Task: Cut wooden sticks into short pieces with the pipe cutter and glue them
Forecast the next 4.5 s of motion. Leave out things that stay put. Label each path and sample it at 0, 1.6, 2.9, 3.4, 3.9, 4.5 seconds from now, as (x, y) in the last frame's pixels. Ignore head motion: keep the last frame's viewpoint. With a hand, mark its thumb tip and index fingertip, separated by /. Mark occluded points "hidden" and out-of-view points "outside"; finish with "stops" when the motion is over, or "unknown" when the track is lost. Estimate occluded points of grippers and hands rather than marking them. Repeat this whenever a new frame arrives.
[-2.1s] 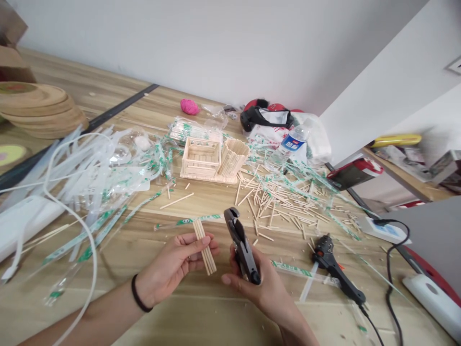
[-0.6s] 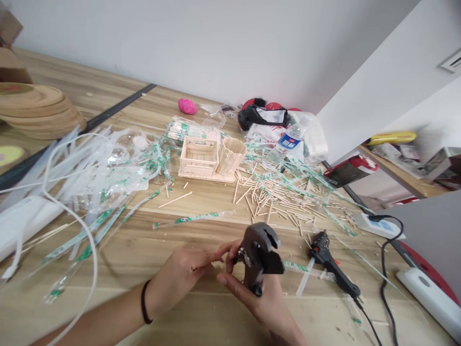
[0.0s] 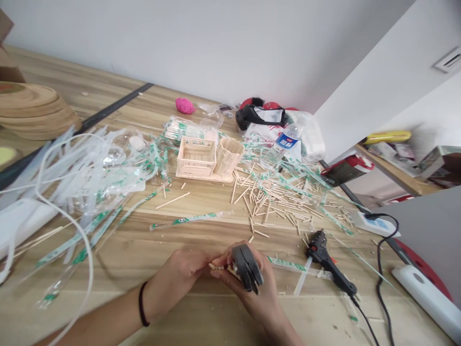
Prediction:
black and grey pipe cutter: (247, 268) (343, 251) (373, 281) stops
bundle of short wooden sticks: (215, 267) hidden hidden hidden hidden (199, 240)
right hand: (217, 271)/(226, 264) (352, 255)/(371, 260) (310, 202)/(312, 197) (307, 206)/(309, 201) (317, 207)/(314, 201) (244, 229)/(240, 237)

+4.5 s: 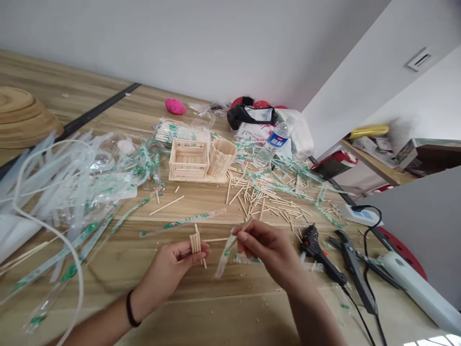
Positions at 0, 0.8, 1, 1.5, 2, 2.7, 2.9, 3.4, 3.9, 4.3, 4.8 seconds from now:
bundle of short wooden sticks: (196, 245) (196, 250) (197, 251) (206, 257) (208, 260) (212, 272) (212, 271) (213, 272) (213, 269) (196, 247) (196, 252)
left hand: (206, 253)/(209, 249) (209, 253)/(215, 247) (209, 255)/(215, 251) (209, 262)/(218, 256) (207, 266)/(220, 251) (210, 270)/(221, 276) (210, 270)/(217, 279) (210, 269)/(217, 279) (213, 267)/(210, 285) (206, 248)/(209, 243) (204, 247)/(207, 241)
right hand: (240, 232)/(237, 240) (207, 245)/(215, 251) (205, 248)/(212, 254) (206, 263)/(207, 269) (207, 263)/(208, 268) (210, 277)/(205, 267) (209, 279)/(203, 265) (206, 279)/(201, 267) (205, 277)/(200, 266) (221, 260)/(214, 249) (207, 274)/(221, 274)

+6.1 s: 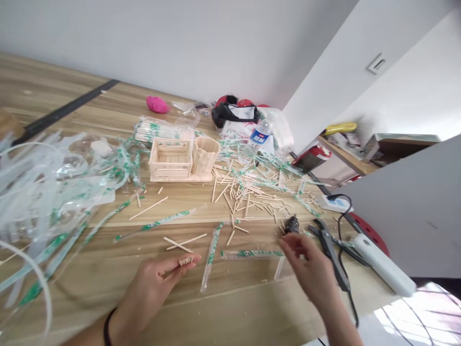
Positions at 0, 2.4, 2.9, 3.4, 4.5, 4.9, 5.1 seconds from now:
black and grey pipe cutter: (332, 252) (206, 287) (203, 284) (201, 280) (196, 245) (199, 244) (200, 241)
bundle of short wooden sticks: (186, 261) (184, 253) (185, 252) (180, 249) (172, 241) (174, 243) (181, 242)
left hand: (190, 263)/(199, 257) (167, 263)/(191, 258) (167, 262)/(191, 257) (162, 259)/(184, 252) (161, 244)/(175, 242) (164, 249)/(178, 245) (176, 247)/(181, 257)
right hand: (280, 243)/(285, 243) (211, 310)/(215, 276) unknown

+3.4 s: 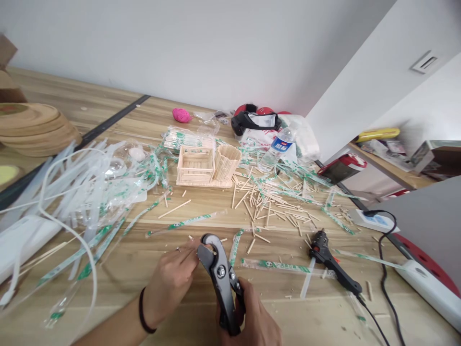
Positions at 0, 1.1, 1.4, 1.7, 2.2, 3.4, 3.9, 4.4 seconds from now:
black and grey pipe cutter: (223, 283) (218, 248) (221, 247) (222, 244) (238, 261) (229, 272) (228, 272) (223, 267)
bundle of short wooden sticks: (205, 249) (197, 241) (197, 242) (205, 243) (208, 259) (207, 251) (206, 248) (201, 247)
left hand: (189, 255)/(209, 253) (187, 242)/(199, 242) (190, 248)/(201, 245) (201, 246)/(204, 257) (220, 259)/(224, 265) (197, 254)/(212, 250) (195, 253)/(214, 249) (193, 250)/(206, 256)
right hand: (231, 303)/(232, 282) (233, 262)/(230, 250) (234, 258)/(236, 257) (227, 253)/(233, 259) (242, 275)/(238, 262) (236, 291)/(233, 264) (234, 288)/(232, 265) (234, 282)/(234, 276)

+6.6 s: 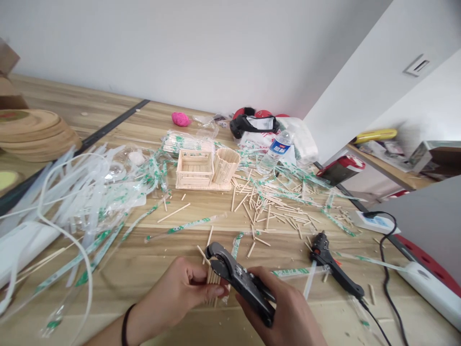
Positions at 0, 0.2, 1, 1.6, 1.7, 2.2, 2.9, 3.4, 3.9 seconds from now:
black and grey pipe cutter: (240, 280) (245, 269) (238, 262) (208, 243) (210, 244) (212, 259) (201, 282) (211, 265) (216, 250)
bundle of short wooden sticks: (213, 284) (212, 282) (203, 266) (192, 252) (192, 253) (192, 253) (192, 244) (193, 241) (185, 240)
left hand: (229, 289)/(227, 302) (225, 282)/(228, 286) (213, 260)/(215, 252) (203, 248)/(204, 245) (202, 247)/(205, 244) (198, 242)/(204, 247) (207, 250)/(208, 251) (203, 248)/(205, 252) (178, 243)/(194, 228)
right hand: (242, 292)/(242, 288) (241, 280)/(251, 295) (214, 293)/(228, 286) (200, 281)/(208, 253) (201, 282)/(206, 249) (204, 285)/(209, 256) (215, 275)/(210, 257) (206, 281)/(217, 250) (209, 268)/(219, 247)

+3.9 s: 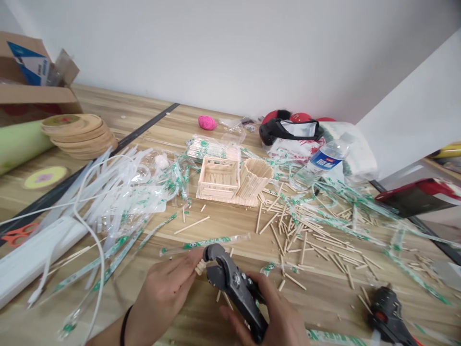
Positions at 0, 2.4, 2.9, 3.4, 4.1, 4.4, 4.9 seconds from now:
black and grey pipe cutter: (236, 288) (385, 273) outside outside stops
bundle of short wooden sticks: (201, 266) hidden hidden (221, 317) (216, 295) (215, 297) (201, 268)
short wooden stick: hidden hidden hidden hidden (251, 315) (264, 321) (249, 276)
right hand: (226, 307)/(240, 282) (367, 271)/(384, 275) (444, 327)/outside (323, 256)/(316, 256) (263, 324)/(258, 319) (254, 287)/(259, 308) (244, 281)/(250, 287)

